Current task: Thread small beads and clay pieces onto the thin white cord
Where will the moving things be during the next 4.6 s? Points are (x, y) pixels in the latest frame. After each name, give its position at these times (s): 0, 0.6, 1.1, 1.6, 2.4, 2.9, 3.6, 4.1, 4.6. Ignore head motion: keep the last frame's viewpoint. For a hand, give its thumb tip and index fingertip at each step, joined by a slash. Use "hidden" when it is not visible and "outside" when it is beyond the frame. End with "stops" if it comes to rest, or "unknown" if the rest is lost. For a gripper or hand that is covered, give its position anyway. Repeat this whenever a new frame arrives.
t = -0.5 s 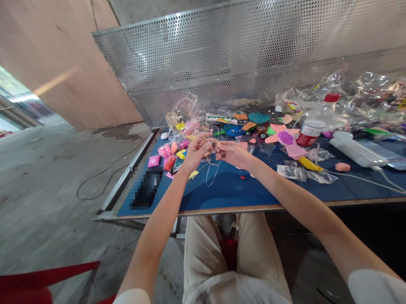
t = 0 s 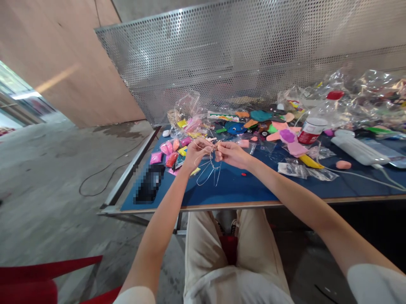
thin white looped cord: (211, 165) (210, 164) (211, 160) (213, 157) (217, 151) (212, 157) (210, 160) (212, 158) (214, 153)
left hand: (212, 148)/(208, 148) (207, 149)/(210, 149) (211, 146)/(212, 144) (216, 148)/(213, 140) (219, 148)/(219, 149) (216, 151)/(214, 146) (215, 156)/(214, 151) (216, 153)/(211, 152) (215, 146)/(211, 146)

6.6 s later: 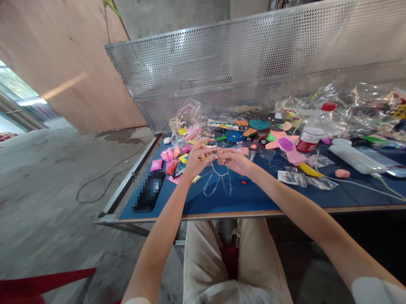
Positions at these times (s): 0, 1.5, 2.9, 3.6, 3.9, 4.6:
thin white looped cord: (218, 171) (219, 158) (216, 165) (218, 170) (214, 169) (217, 165)
left hand: (218, 156)/(219, 152) (213, 151)/(210, 152) (216, 151)/(211, 157) (216, 149)/(215, 147) (214, 147)/(211, 146) (217, 151)/(215, 149)

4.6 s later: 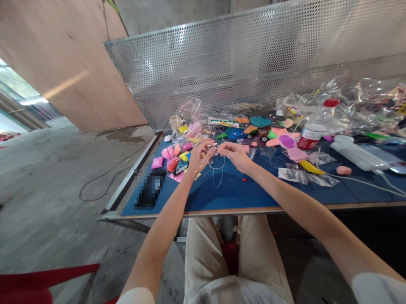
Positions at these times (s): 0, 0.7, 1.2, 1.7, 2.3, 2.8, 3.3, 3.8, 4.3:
thin white looped cord: (218, 162) (221, 144) (220, 155) (223, 161) (216, 168) (223, 161) (219, 155) stops
left hand: (217, 148)/(216, 147) (193, 134)/(197, 132) (222, 148)/(218, 150) (222, 161)/(223, 142) (217, 144)/(216, 147) (218, 146)/(218, 143) (220, 152)/(220, 151) (219, 152)/(218, 151) (226, 160)/(219, 155)
right hand: (217, 151)/(219, 152) (224, 142)/(225, 145) (221, 145)/(221, 149) (219, 145)/(221, 149) (214, 153)/(216, 157) (220, 146)/(225, 150) (221, 145)/(223, 149) (218, 149)/(219, 152) (220, 147)/(220, 150)

